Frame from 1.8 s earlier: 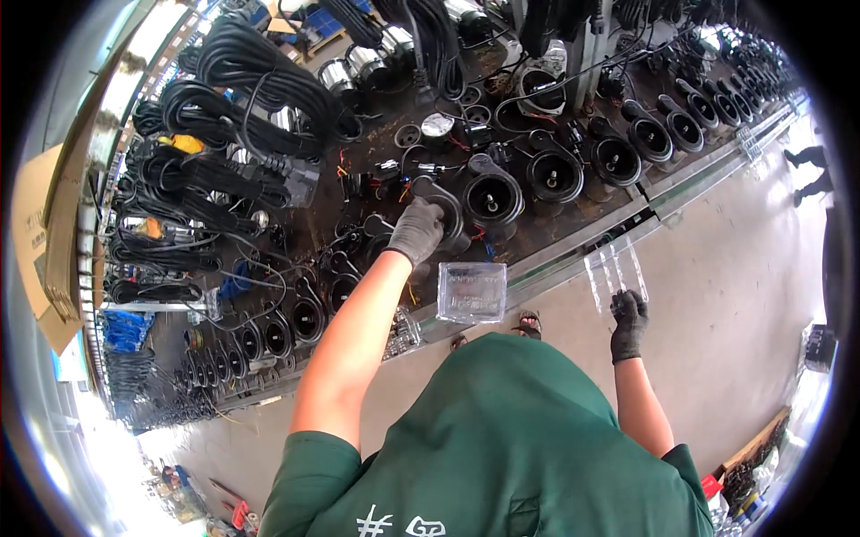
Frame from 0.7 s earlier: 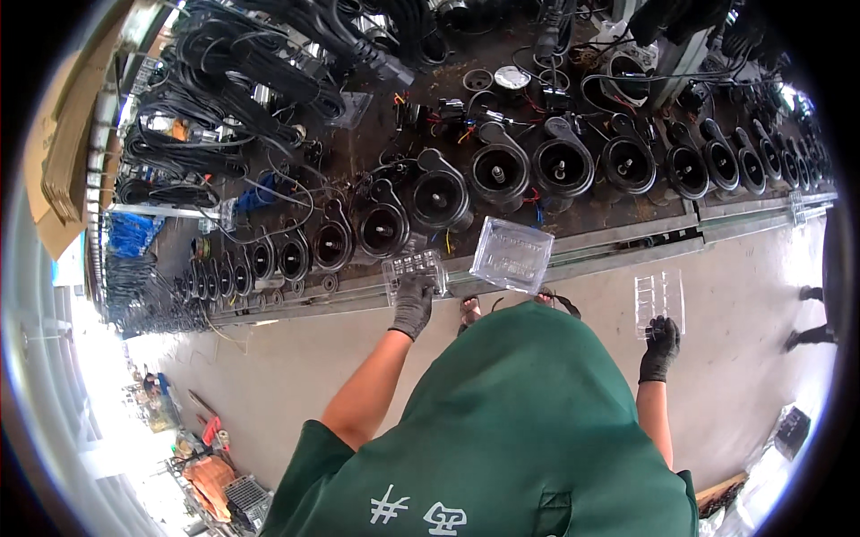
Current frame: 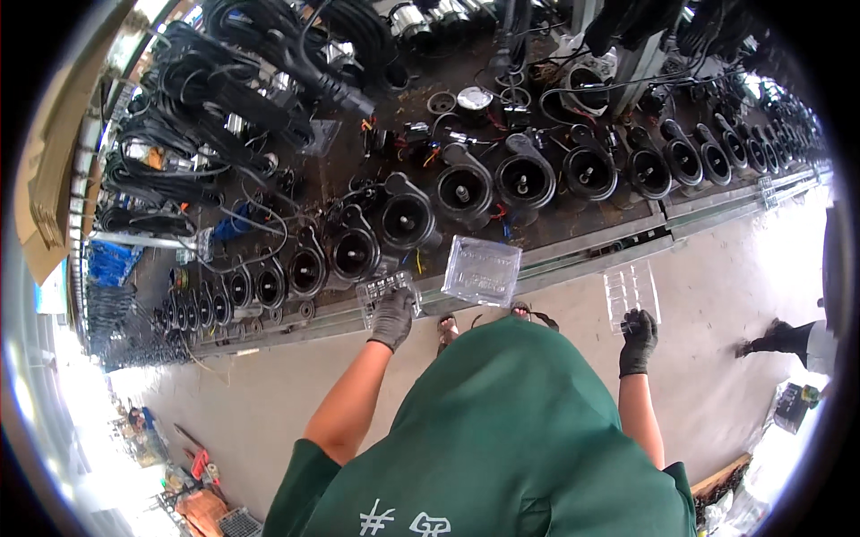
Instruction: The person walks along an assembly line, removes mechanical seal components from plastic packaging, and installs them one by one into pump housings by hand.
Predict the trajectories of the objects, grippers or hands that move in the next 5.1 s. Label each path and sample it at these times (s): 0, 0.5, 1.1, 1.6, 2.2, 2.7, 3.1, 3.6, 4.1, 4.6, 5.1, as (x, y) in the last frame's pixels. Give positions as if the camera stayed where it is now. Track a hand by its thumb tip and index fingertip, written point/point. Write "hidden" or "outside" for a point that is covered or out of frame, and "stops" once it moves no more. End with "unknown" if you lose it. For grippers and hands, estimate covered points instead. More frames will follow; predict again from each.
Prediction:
empty clear plastic tray: (632, 295) (628, 296) (634, 295) (617, 287) (560, 267) (529, 298) (496, 319) (459, 330) hidden hidden hidden
clear tray of mechanical seals: (388, 297) (388, 297) (388, 297) (388, 297) (388, 297) (404, 303) (395, 309) (375, 321) (396, 321) (389, 321) (388, 313)
left hand: (411, 297)/(412, 287) (452, 183)/(450, 183) (452, 189)/(454, 186) (451, 189)/(453, 191) (361, 321)/(352, 318) (398, 323)/(388, 325) (397, 332)/(397, 326) (375, 344)/(379, 317) (382, 344)/(381, 320) (381, 328)/(373, 321) (376, 327)/(373, 318)
right hand: (643, 314)/(643, 310) (641, 316)/(640, 312) (644, 320)/(643, 314) (638, 307)/(634, 297) (597, 266)/(587, 254) (545, 280)/(535, 269) (521, 297)/(516, 288) (476, 302)/(469, 302) (426, 306)/(413, 300) (425, 288)/(405, 296) (418, 300)/(414, 288)

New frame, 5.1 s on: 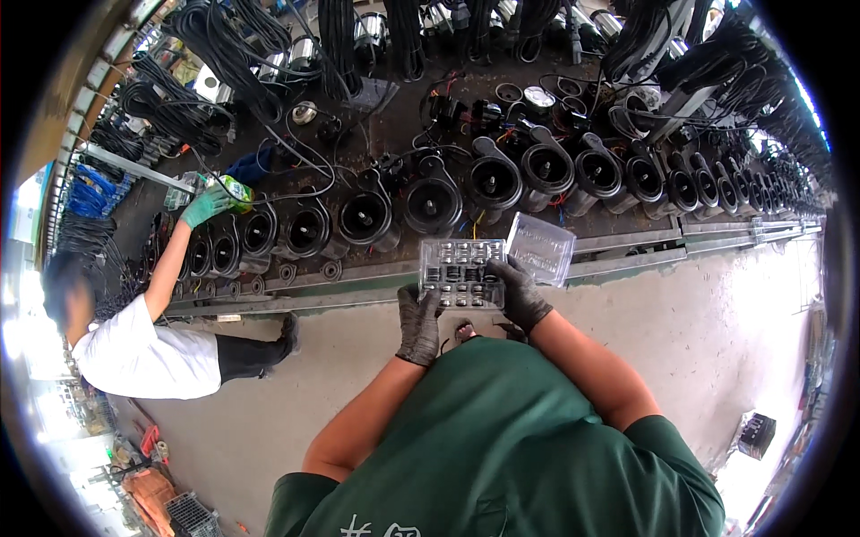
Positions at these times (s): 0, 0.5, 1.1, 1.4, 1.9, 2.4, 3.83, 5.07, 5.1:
clear tray of mechanical seals: (462, 273) (479, 273) (551, 252) (607, 234) (661, 226) (680, 216) (706, 228) (713, 227) (714, 227)
small spring mechanical seal: hidden hidden (516, 278) (572, 260) (627, 249) (588, 179) hidden (603, 173) (603, 173)
left hand: (435, 291)/(427, 282) (451, 296)/(440, 266) (515, 296)/(512, 260) (564, 278)/(562, 247) (617, 264)/(617, 237) (591, 199)/(581, 177) (566, 181)/(567, 174) (652, 208)/(652, 188) (673, 223)/(674, 201)
right hand: (493, 263)/(482, 253) (514, 275)/(483, 260) (597, 258)/(543, 227) (643, 245)/(590, 213) (684, 245)/(641, 212) (696, 241)/(667, 207) (717, 253)/(689, 220) stops

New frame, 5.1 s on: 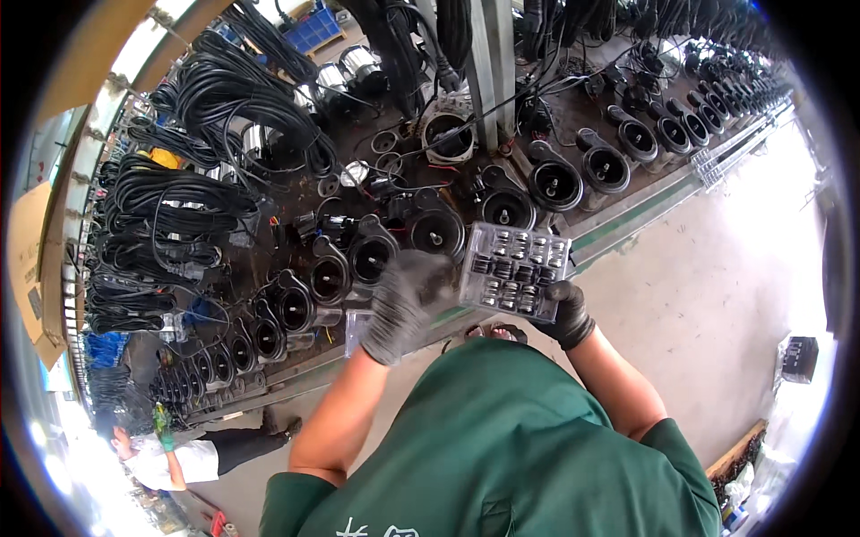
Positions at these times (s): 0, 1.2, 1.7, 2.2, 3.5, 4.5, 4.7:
clear tray of mechanical seals: (516, 271) (508, 262) (562, 237) (582, 224) (593, 203) (584, 208) (585, 211)
left hand: (453, 290)/(447, 261) (452, 275)/(453, 256) (429, 239)/(430, 232) (417, 246)/(417, 235) (419, 250)/(418, 247) (585, 258)/(569, 226) (587, 249)/(574, 220)
right hand: (552, 291)/(514, 256) (537, 290)/(507, 250) (599, 263)/(568, 229) (616, 245)/(582, 225) (634, 222)/(590, 198) (616, 224)/(574, 208) (620, 235)/(579, 209)

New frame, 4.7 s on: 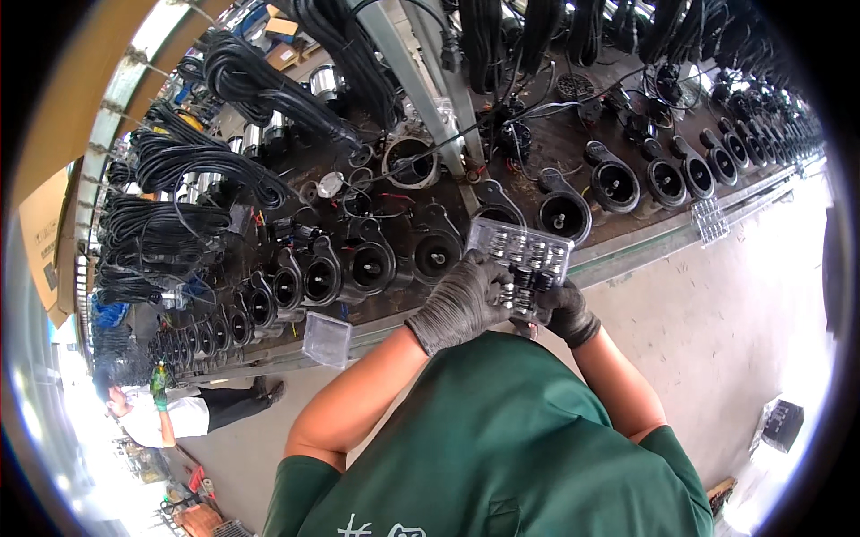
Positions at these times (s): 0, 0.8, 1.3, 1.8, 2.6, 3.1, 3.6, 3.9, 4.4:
clear tray of mechanical seals: (519, 268) (560, 266) (557, 264) (557, 256) (551, 253) (561, 251) (560, 260) (569, 256) (564, 253)
left hand: (507, 311)/(501, 278) (434, 245)/(431, 243) (429, 265)/(431, 249) (421, 262)/(422, 250) (438, 260)/(438, 243) (563, 308)/(573, 269) (561, 313)/(566, 286) (568, 310)/(572, 285) (564, 305)/(575, 281)
right hand: (549, 303)/(516, 264) (591, 300)/(568, 260) (590, 291)/(565, 266) (584, 290)/(556, 257) (579, 278)/(554, 249) (592, 284)/(559, 248) (581, 294)/(563, 263) (586, 299)/(572, 252) (578, 293)/(569, 258)

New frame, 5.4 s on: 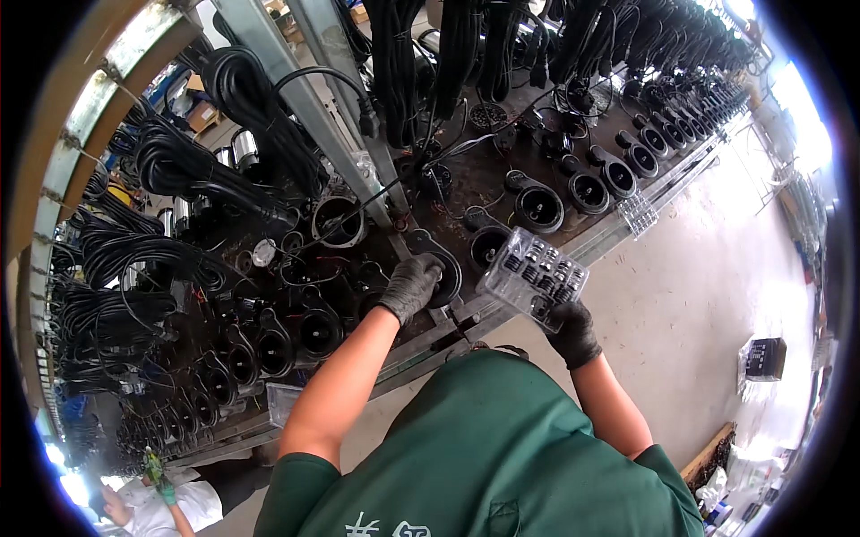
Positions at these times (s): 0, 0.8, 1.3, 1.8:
clear tray of mechanical seals: (535, 278) (551, 253) (574, 218) (588, 220)
small spring mechanical seal: (435, 273) (406, 273) hidden hidden
left hand: (437, 268)/(439, 270) (401, 257)/(413, 256) (415, 283)/(412, 279) (416, 294)/(415, 285)
right hand: (559, 311)/(543, 281) (583, 283)/(560, 257) (612, 241)/(580, 219) (622, 240)/(592, 217)

